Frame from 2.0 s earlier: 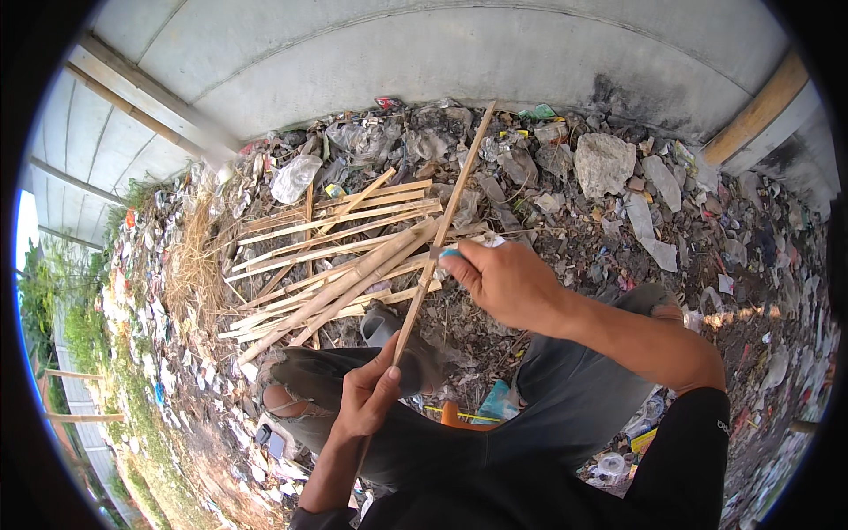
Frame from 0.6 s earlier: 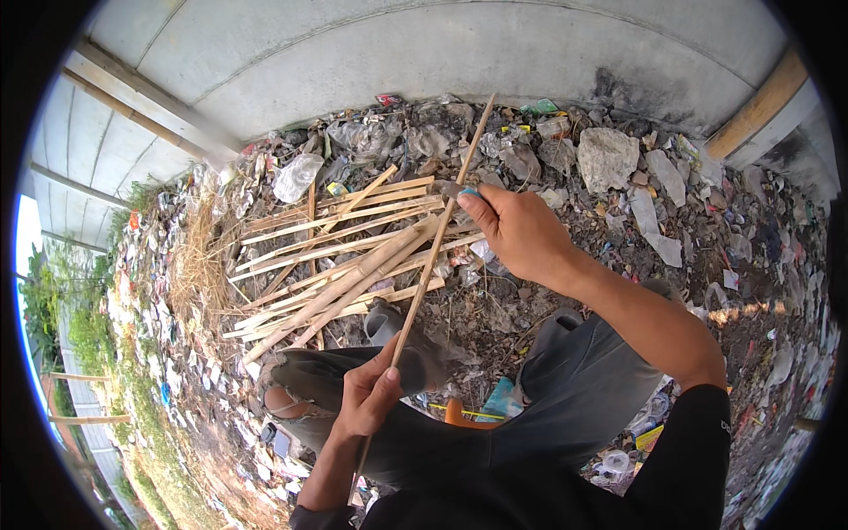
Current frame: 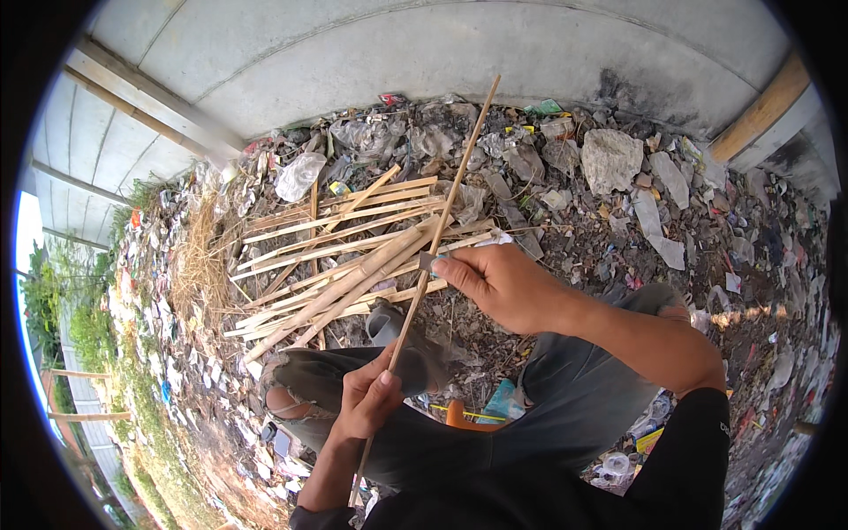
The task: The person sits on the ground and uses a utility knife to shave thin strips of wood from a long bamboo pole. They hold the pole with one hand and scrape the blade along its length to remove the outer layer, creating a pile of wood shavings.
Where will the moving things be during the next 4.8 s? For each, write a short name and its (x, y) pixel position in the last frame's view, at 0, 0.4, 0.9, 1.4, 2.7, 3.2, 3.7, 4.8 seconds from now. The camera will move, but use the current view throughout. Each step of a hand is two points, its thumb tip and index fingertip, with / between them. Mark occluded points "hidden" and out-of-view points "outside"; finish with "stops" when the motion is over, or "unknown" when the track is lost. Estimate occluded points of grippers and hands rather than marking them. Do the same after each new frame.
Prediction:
blue utility knife: (443, 264) (458, 244) (456, 219) (461, 216) (451, 259) (449, 266) (449, 271) (483, 212)
right hand: (439, 266)/(460, 284) (455, 250)/(474, 255) (449, 233)/(464, 233) (458, 219)/(469, 227) (446, 266)/(457, 277) (445, 274)/(448, 283) (439, 278)/(453, 294) (469, 221)/(493, 229)

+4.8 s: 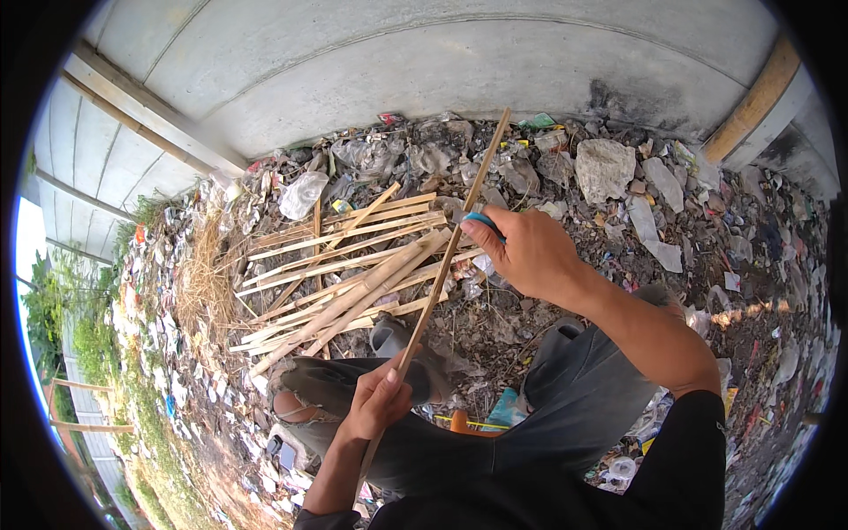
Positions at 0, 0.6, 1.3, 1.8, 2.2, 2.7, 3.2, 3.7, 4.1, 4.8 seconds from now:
long bamboo strip: (436, 291) (427, 295) (436, 301) (418, 280) (429, 289) (425, 281) (422, 273) (119, 419) (240, 309) (479, 242)
blue utility knife: (480, 221) (462, 236) (466, 265) (462, 262) (462, 247) (444, 283) (432, 307) (466, 271) (458, 288) (528, 198)
right hand: (466, 230)/(489, 238) (443, 264)/(468, 272) (441, 284)/(474, 293) (442, 281)/(457, 277) (448, 252)/(470, 261) (435, 272)/(449, 277) (423, 315)/(445, 328) (446, 293)/(466, 294) (425, 320)/(436, 299) (496, 200)/(500, 216)

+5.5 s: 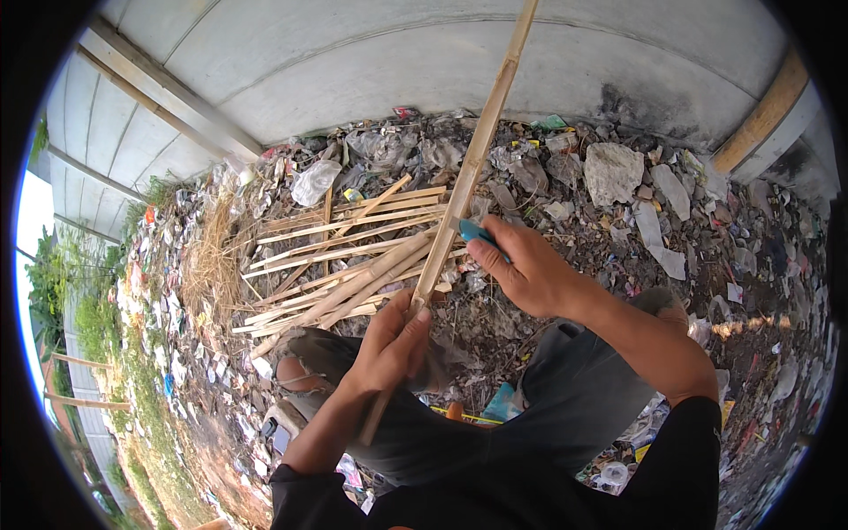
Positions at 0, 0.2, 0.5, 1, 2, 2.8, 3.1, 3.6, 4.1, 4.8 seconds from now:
long bamboo strip: (454, 215) (435, 212) (430, 216) (461, 226) (423, 220) (389, 207) (422, 208) (449, 217) (492, 225) (397, 201)
blue utility knife: (476, 235) (448, 286) (440, 298) (506, 151) (433, 288) (471, 215) (445, 265) (477, 187) (586, 112) (380, 359)
left hand: (426, 312)/(438, 298) (418, 303)/(428, 290) (413, 303)/(426, 299) (416, 322)/(423, 331) (400, 300)/(414, 320) (375, 278)/(389, 310) (404, 290)/(411, 313) (423, 312)/(428, 324) (436, 340)/(439, 351) (373, 300)/(390, 322)
right hand: (472, 245)/(489, 250) (443, 299)/(468, 292) (427, 309)/(460, 309) (488, 172)/(511, 194) (424, 302)/(457, 290) (459, 223)/(483, 231) (435, 276)/(464, 269) (461, 205)/(490, 217) (571, 103)/(583, 135) (376, 448)/(378, 363)

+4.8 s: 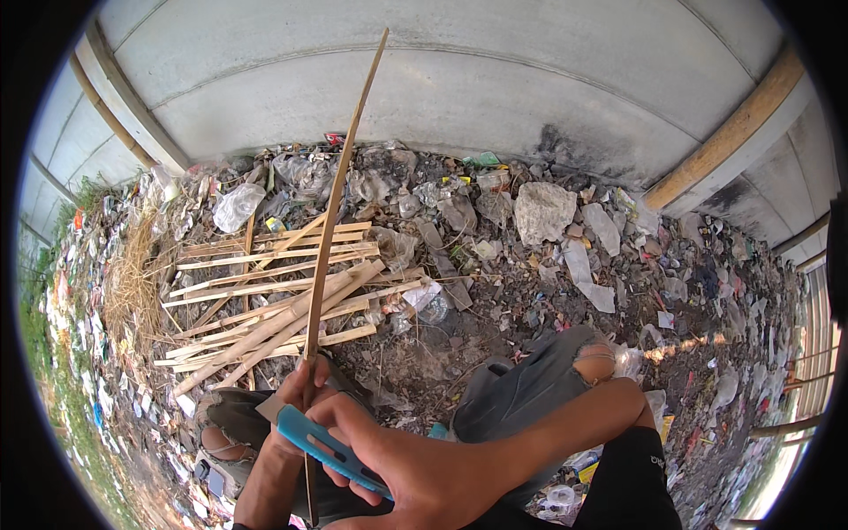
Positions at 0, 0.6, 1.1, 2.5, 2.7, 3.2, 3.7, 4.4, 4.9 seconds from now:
long bamboo strip: (325, 249) (335, 251) (368, 270) (370, 274) (363, 276) (373, 269) (380, 275) (413, 275) (402, 287)
blue utility knife: (325, 448) (396, 310) (367, 359) (370, 361) (376, 323) (434, 269) (391, 307) (508, 174) (438, 252)
left hand: (300, 359)/(320, 382) (311, 355)/(345, 380) (334, 368)/(359, 396) (332, 364)/(355, 393) (331, 356)/(352, 389) (328, 371)/(346, 406) (337, 373)/(357, 403) (345, 391)/(365, 424) (348, 387)/(379, 410)
right hand: outside/(322, 449) (379, 335)/(403, 333) (356, 366)/(393, 356) (361, 375)/(395, 359) (374, 317)/(410, 313) (421, 278)/(447, 285) (383, 316)/(413, 315) (499, 177)/(504, 208) (403, 271)/(409, 258)

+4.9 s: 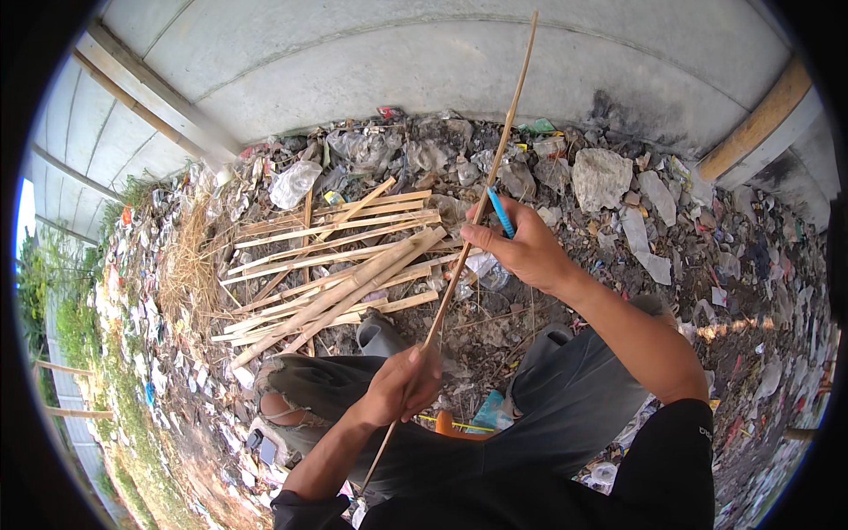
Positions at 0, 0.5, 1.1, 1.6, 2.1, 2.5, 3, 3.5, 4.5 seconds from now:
long bamboo strip: (466, 248) (432, 233) (445, 244) (443, 238) (487, 245) (474, 239) (429, 243) (464, 245) (447, 240)
blue utility knife: (501, 213) (448, 304) (459, 247) (432, 333) (546, 142) (533, 156) (438, 327) (566, 136) (478, 215)
left hand: (412, 348)/(441, 371) (401, 329)/(422, 306) (407, 343)/(426, 321) (402, 333)/(425, 313) (418, 355)/(444, 334) (424, 353)/(433, 324) (418, 344)/(408, 305) (420, 365)/(426, 328) (423, 348)/(420, 313)
right hand: (467, 232)/(472, 220) (438, 315)/(465, 307) (447, 264)/(478, 272) (425, 343)/(458, 338) (541, 140)/(557, 175) (518, 164)/(538, 188) (429, 341)/(460, 329) (545, 136)/(559, 170) (474, 215)/(498, 224)

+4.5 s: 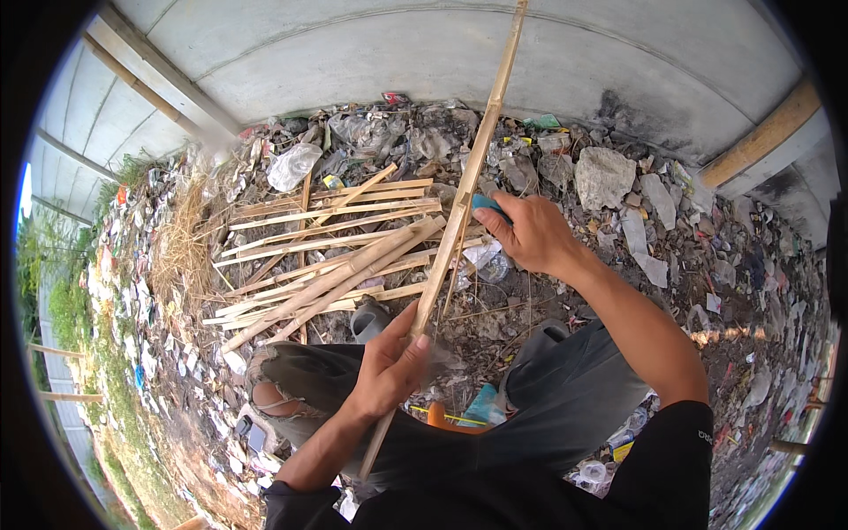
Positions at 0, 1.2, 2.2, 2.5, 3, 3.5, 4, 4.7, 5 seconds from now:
long bamboo strip: (454, 228) (454, 226) (433, 212) (456, 209) (458, 209) (479, 219) (495, 223) (521, 226) (518, 228)
blue utility knife: (486, 204) (459, 266) (444, 281) (525, 152) (457, 280) (529, 155) (569, 123) (629, 132) (681, 119)
left hand: (425, 338)/(422, 301) (423, 335)/(425, 300) (420, 329)/(402, 296) (425, 338)/(411, 300) (426, 337)/(415, 298) (435, 339)/(425, 297) (438, 347)/(434, 312) (443, 359)/(437, 315) (442, 361)/(437, 318)
right hand: (483, 203)/(506, 214) (431, 292)/(447, 287) (435, 297)/(460, 285) (499, 170)/(513, 188) (448, 297)/(472, 280) (520, 155)/(540, 173) (564, 118)/(578, 146) (597, 112)/(597, 126) (644, 100)/(646, 119)

